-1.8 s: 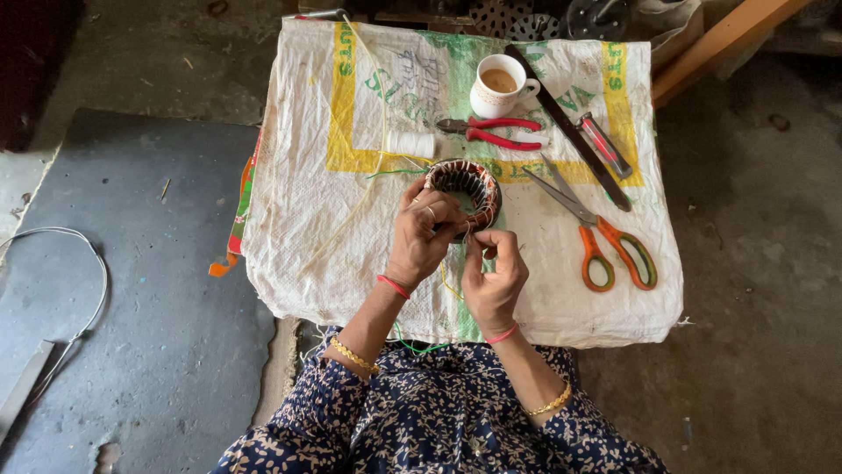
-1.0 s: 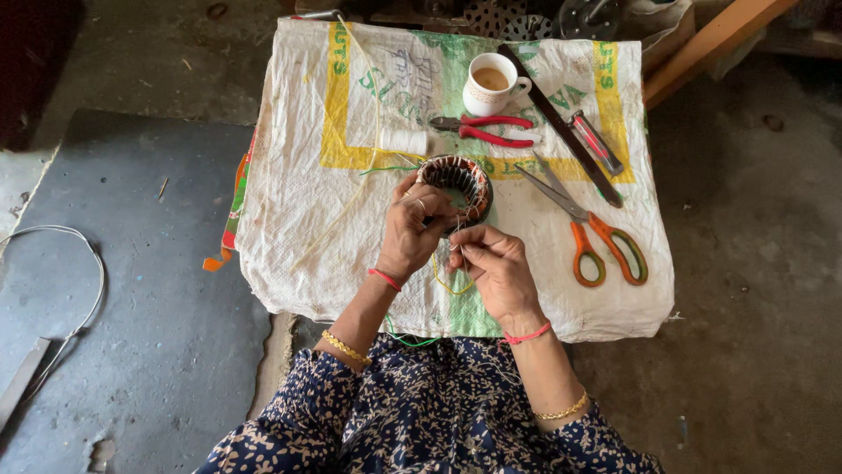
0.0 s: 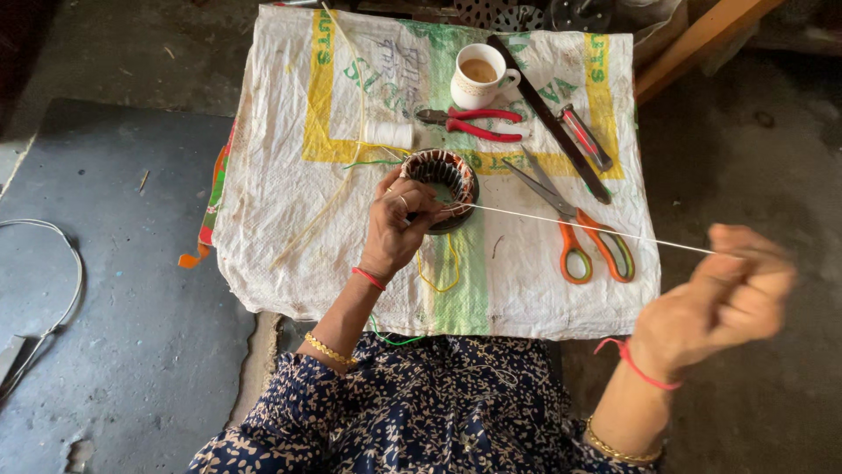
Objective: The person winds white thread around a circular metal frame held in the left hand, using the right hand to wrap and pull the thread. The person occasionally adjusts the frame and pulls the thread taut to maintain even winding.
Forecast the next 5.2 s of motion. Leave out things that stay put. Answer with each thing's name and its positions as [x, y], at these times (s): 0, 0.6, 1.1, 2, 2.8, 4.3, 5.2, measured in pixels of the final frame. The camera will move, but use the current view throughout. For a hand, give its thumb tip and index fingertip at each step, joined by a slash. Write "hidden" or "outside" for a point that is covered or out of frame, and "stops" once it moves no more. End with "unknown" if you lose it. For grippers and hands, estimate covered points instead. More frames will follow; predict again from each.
white thread: [585, 229] [465, 217] [454, 211] [438, 208] [444, 232] [439, 238] [468, 211]
right hand: [726, 250]/[705, 263] [462, 232]/[480, 212] [475, 216]/[465, 229] [438, 177]/[441, 205] [460, 248]/[454, 260] [410, 272]/[411, 275] [508, 162]/[499, 188]

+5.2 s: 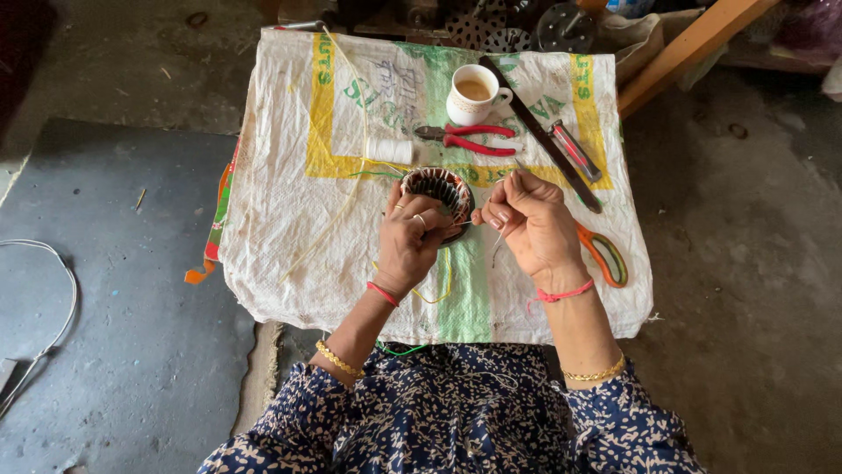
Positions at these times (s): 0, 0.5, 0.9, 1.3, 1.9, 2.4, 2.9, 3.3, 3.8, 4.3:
white thread: [472, 221] [493, 198] [474, 220] [489, 235] [487, 212] [468, 198] [461, 196] [452, 204] stops
left hand: [451, 230]/[447, 226] [453, 228]/[444, 230] [458, 225]/[445, 227] [458, 225]/[444, 227] [446, 190]/[442, 191] [440, 178]/[433, 181] [440, 177]/[431, 181] [441, 176]/[432, 181] [444, 179]/[437, 182] [445, 181]/[439, 182]
right hand: [510, 174]/[502, 199] [537, 170]/[527, 183] [529, 201]/[538, 184] [510, 234]/[512, 229] [506, 222]/[514, 222] [473, 206]/[484, 208] [462, 211]/[471, 210] [454, 224]/[464, 223] [462, 216]/[471, 218] [456, 219]/[466, 218]

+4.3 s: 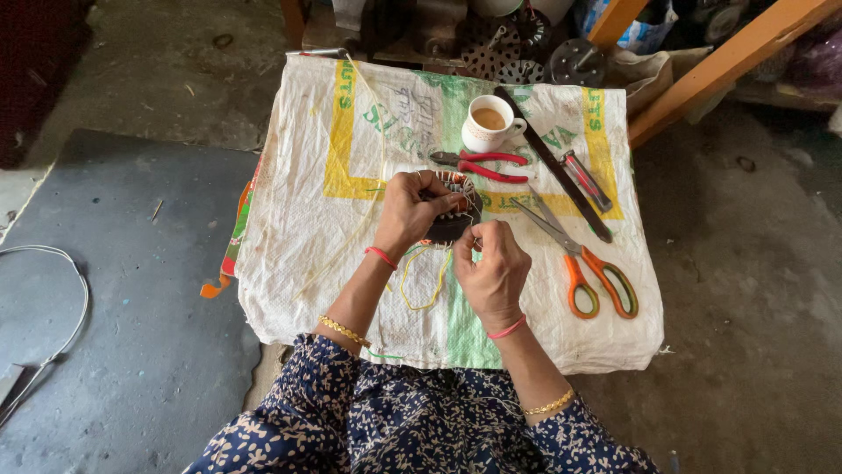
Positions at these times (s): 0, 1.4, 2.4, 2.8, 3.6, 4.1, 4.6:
white thread: [470, 220] [468, 224] [480, 213] [474, 207] [488, 255] [544, 268] [515, 276]
left hand: [456, 198]/[451, 199] [459, 205]/[455, 204] [455, 192]/[448, 195] [451, 195]/[446, 199] [459, 237]/[453, 238] stops
right hand: [466, 235]/[476, 234] [463, 233]/[472, 236] [491, 221]/[494, 220] [482, 214]/[486, 213] [499, 235]/[501, 235] [602, 256]/[603, 257] [569, 286]/[570, 288]

